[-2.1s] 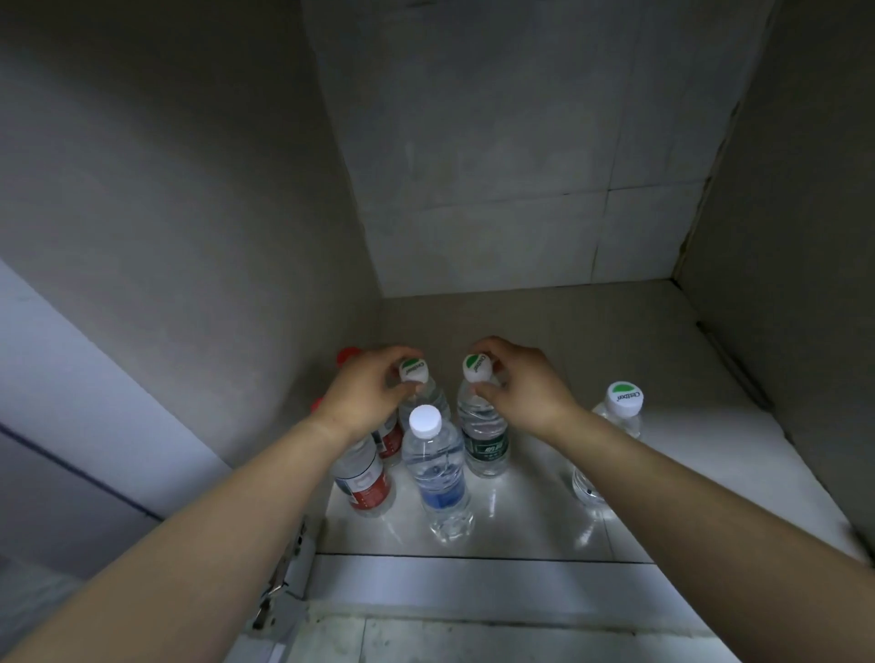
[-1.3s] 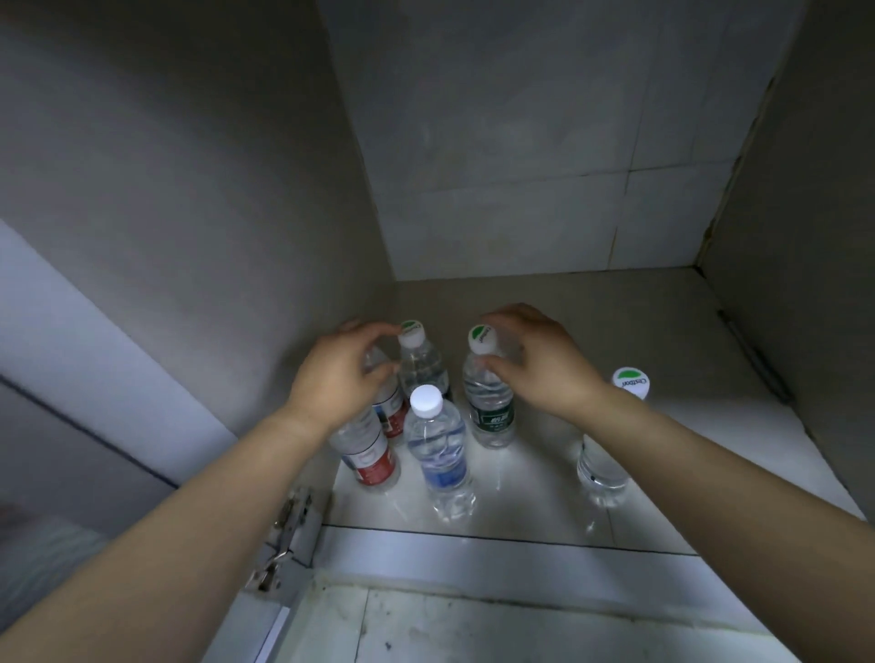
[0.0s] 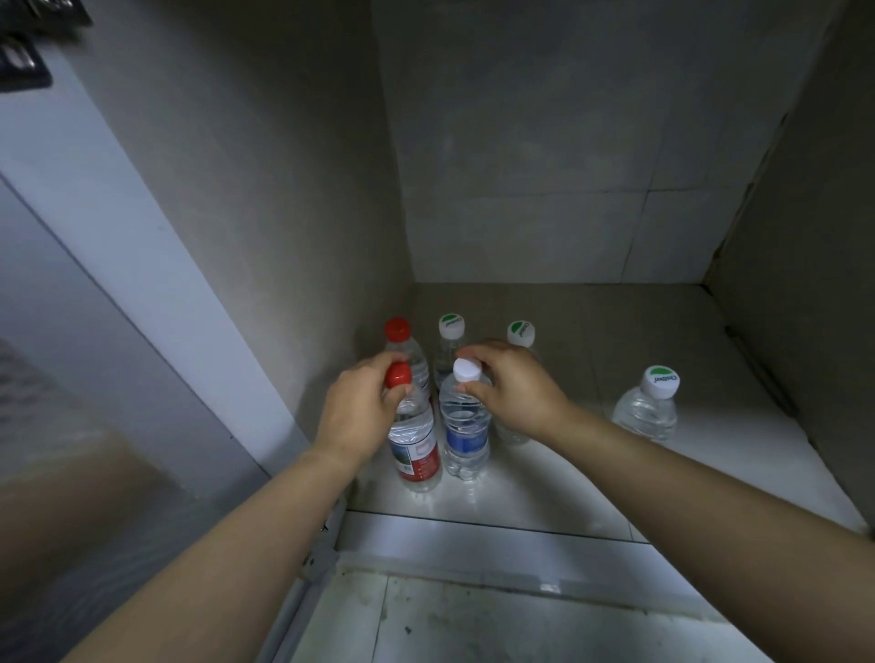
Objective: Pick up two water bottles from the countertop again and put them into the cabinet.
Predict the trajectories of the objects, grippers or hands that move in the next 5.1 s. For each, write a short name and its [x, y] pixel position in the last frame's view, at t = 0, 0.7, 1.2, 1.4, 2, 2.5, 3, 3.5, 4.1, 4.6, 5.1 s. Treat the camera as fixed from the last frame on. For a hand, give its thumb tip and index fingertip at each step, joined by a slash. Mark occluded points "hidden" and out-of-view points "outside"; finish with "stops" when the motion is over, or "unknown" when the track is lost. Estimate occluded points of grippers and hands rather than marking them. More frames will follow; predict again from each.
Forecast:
clear water bottle with green-and-white cap: [645, 414] [645, 414] [645, 414] [645, 414] [600, 429] [522, 431] [522, 426] [522, 426] [521, 428] [518, 422] [507, 424]
water bottle with green label: [517, 372] [517, 372] [517, 372] [517, 372] [517, 372] [517, 372] [518, 359] [507, 357] [508, 349] stops
left hand: [408, 386]/[406, 353] [400, 383]/[403, 349] [434, 360]/[425, 326] [468, 362]/[464, 340] [447, 375]/[451, 347] [448, 377]/[453, 350] [450, 357]/[445, 346] [456, 364]/[447, 351] [407, 389]/[412, 353] [400, 379]/[400, 348] [394, 387]/[399, 356]
right hand: [459, 381]/[457, 357] [454, 373]/[454, 351] [530, 332]/[536, 293] [612, 385]/[618, 348] [590, 377]/[597, 347] [505, 392]/[511, 367] [504, 344]/[515, 319] [506, 338]/[506, 314] [510, 403]/[508, 370] [503, 386]/[503, 362] [495, 387]/[495, 361]

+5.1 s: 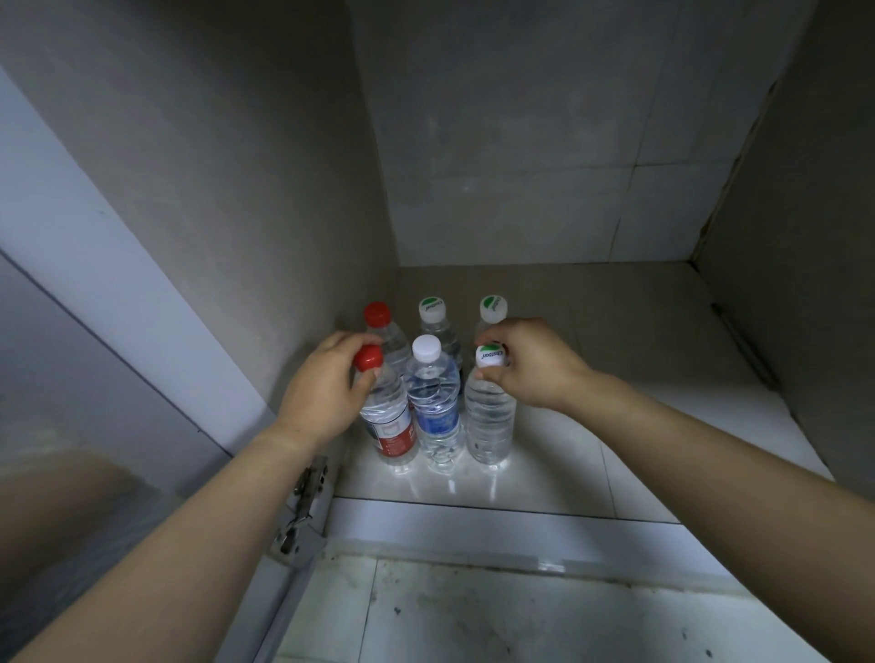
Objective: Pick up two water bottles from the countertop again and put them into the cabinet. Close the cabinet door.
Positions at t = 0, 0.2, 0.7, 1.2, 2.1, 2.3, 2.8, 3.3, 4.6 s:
red-capped water bottle with red label: [387, 411] [388, 411] [389, 414] [376, 396] [376, 396] [376, 396] [376, 396] [376, 396] hidden
glossy beige cabinet door: [89, 451] [89, 451] [89, 451] [89, 451] [89, 451] [89, 451] outside outside [267, 366]
left hand: [374, 373]/[378, 341] [379, 372]/[381, 339] [386, 375]/[384, 338] [396, 409]/[368, 363] unknown
right hand: [475, 371]/[476, 344] [477, 371]/[478, 343] [475, 381]/[478, 350] [525, 367]/[539, 334] unknown

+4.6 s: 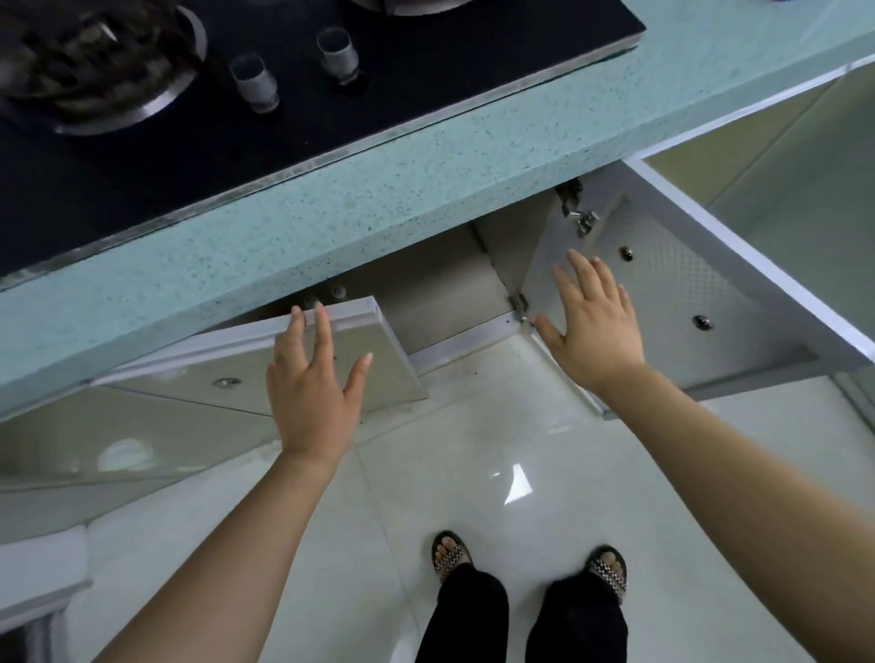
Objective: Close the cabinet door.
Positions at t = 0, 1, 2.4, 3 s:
glossy beige cabinet door: [677, 294] [744, 325] [519, 281] [502, 273]
left hand: [364, 352]/[316, 308] [809, 284]/[788, 233] [451, 313]/[444, 291] [412, 347]/[382, 290]
right hand: [536, 311]/[557, 264] [860, 361]/[863, 325] [490, 308]/[486, 257] [450, 315]/[463, 242]

